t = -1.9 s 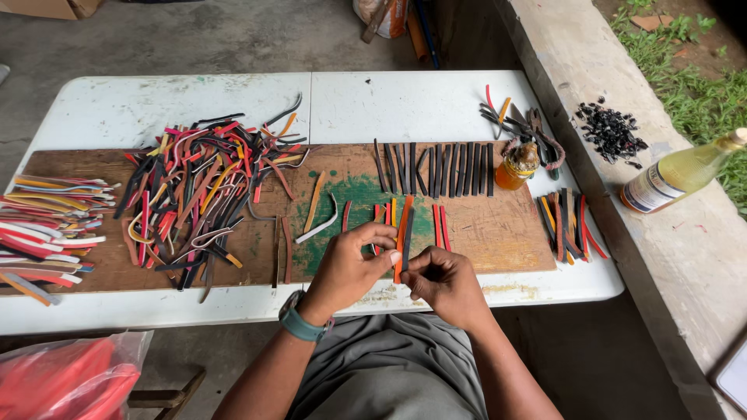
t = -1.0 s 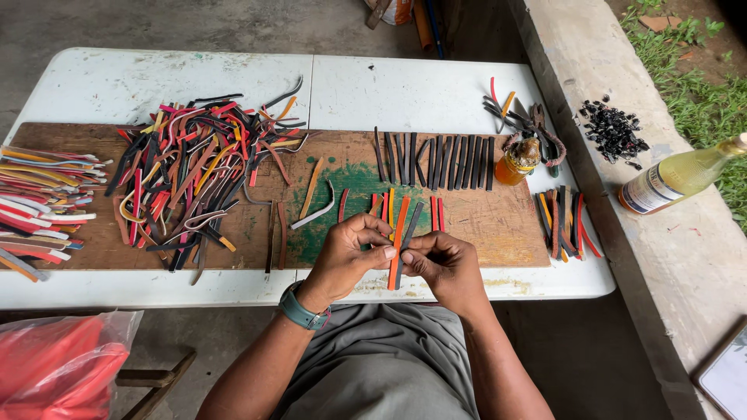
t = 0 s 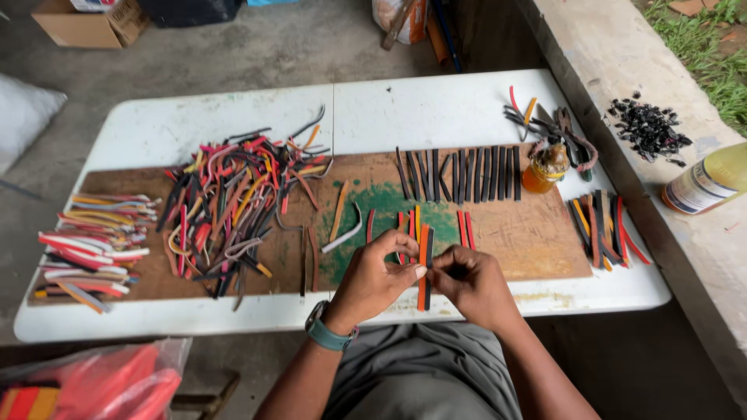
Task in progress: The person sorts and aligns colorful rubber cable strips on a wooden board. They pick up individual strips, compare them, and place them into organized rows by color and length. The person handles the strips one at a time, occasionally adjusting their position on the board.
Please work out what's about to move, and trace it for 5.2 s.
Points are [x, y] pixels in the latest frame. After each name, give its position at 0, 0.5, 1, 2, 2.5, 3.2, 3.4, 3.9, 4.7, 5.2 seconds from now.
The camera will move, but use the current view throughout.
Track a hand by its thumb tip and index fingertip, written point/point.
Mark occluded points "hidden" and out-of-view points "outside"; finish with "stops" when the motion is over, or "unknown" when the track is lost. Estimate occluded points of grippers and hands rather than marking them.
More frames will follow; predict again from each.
orange and black rubber strip pair: [425, 267] [425, 285] [428, 281] [427, 286] [419, 292] [416, 307] [419, 299] [597, 212] [592, 219] [592, 219]
left hand: [421, 270]/[414, 250] [422, 267]/[419, 260] [424, 265]/[421, 251] [431, 264]/[426, 243] [424, 253]/[427, 249] [421, 268]/[421, 269] [423, 265]/[424, 260] [377, 257]/[378, 249] [356, 269]/[351, 260] [339, 265]/[337, 256]
right hand: [431, 279]/[432, 276] [441, 268]/[437, 262] [443, 269]/[439, 259] [443, 264]/[444, 262] [442, 253]/[444, 250] [435, 273]/[436, 272] [433, 271]/[436, 270] [601, 182]/[610, 184] [473, 225]/[467, 211] [459, 210]/[460, 204]

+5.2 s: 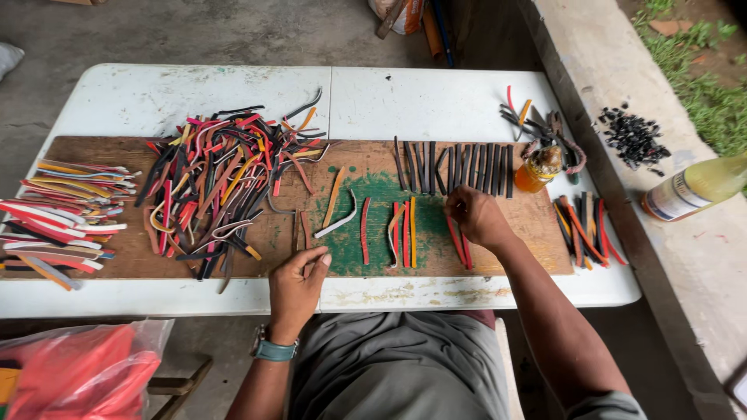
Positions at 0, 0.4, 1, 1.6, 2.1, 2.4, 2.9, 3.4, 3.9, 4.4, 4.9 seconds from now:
red rubber strip: [455, 238] [497, 221] [521, 225] [508, 226] [427, 241] [424, 241] [439, 241] [439, 242] [437, 240] [431, 239] [432, 246]
black rubber strip: [399, 163] [399, 163] [387, 146] [388, 215] [416, 253] [415, 246] [416, 236] [418, 238] [417, 238] [416, 237] [420, 251]
left hand: [328, 256]/[325, 246] [381, 170]/[376, 166] [391, 148]/[383, 153] [383, 218]/[386, 204] [415, 267]/[422, 233] [415, 271]/[420, 228] [416, 277]/[420, 218] [418, 277]/[422, 219] [417, 275]/[422, 219] [416, 276]/[422, 218] [417, 278]/[429, 225]
right hand: [450, 207]/[452, 201] [533, 223]/[535, 218] [510, 258]/[509, 253] [495, 260]/[491, 250] [434, 273]/[427, 260] [432, 276]/[425, 264] [434, 281]/[429, 264] [435, 280]/[431, 263] [435, 278]/[431, 260] [429, 279]/[429, 261] [425, 281]/[425, 266]

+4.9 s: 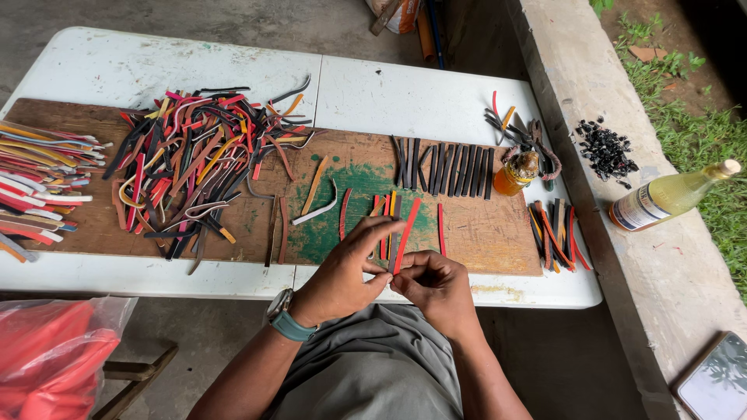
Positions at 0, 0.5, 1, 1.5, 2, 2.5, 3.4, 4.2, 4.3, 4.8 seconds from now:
red rubber strip: [406, 237] [409, 217] [398, 238] [399, 238] [404, 248] [394, 250] [393, 254] [396, 270] stops
black rubber strip: [393, 243] [397, 233] [389, 247] [392, 242] [397, 253] [388, 250] [387, 256] [390, 270] stops
left hand: [389, 273]/[405, 220] [394, 251]/[379, 206] [391, 250]/[382, 205] [389, 238]/[381, 206] [394, 246]/[391, 214] [389, 232]/[388, 217] [388, 233]/[377, 221] [391, 248]/[387, 222] [391, 246]/[387, 225] [392, 241]/[381, 222]
right hand: [397, 278]/[398, 263] [404, 255]/[406, 254] [402, 256]/[400, 254] [402, 247]/[403, 247] [405, 246]/[406, 240] [403, 249]/[402, 243] [399, 248]/[401, 246] [402, 252]/[402, 247] stops

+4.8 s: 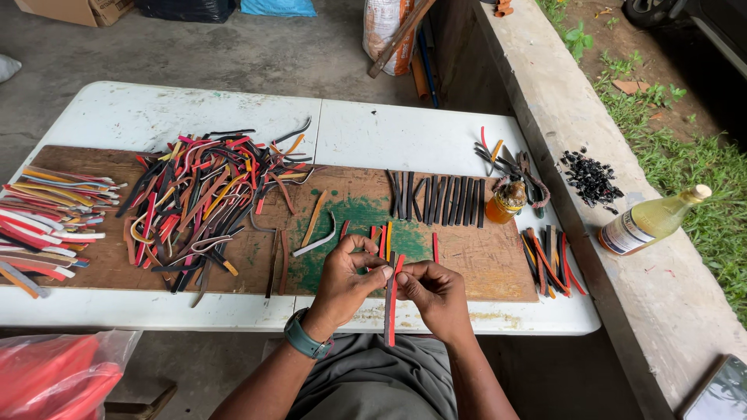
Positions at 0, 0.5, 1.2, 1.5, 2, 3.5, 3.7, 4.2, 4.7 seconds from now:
red rubber strip: [393, 300] [392, 300] [386, 306] [385, 312] [395, 312] [576, 237] hidden hidden hidden
black rubber strip: [388, 300] [386, 300] [380, 306] [380, 313] [390, 314] hidden hidden hidden hidden
left hand: [388, 269]/[376, 251] [389, 270]/[377, 253] [386, 269]/[389, 267] [384, 272]/[383, 271] [382, 279]/[382, 275] [389, 279]/[387, 266] [364, 264]/[364, 255] [400, 209]/[387, 212] [390, 202]/[385, 202]
right hand: [402, 277]/[400, 276] [400, 277]/[399, 277] [399, 273]/[396, 272] [401, 273]/[392, 271] [398, 276]/[399, 272] [568, 243]/[566, 239] [548, 242]/[552, 239] [446, 211]/[453, 197] [397, 227]/[405, 205]

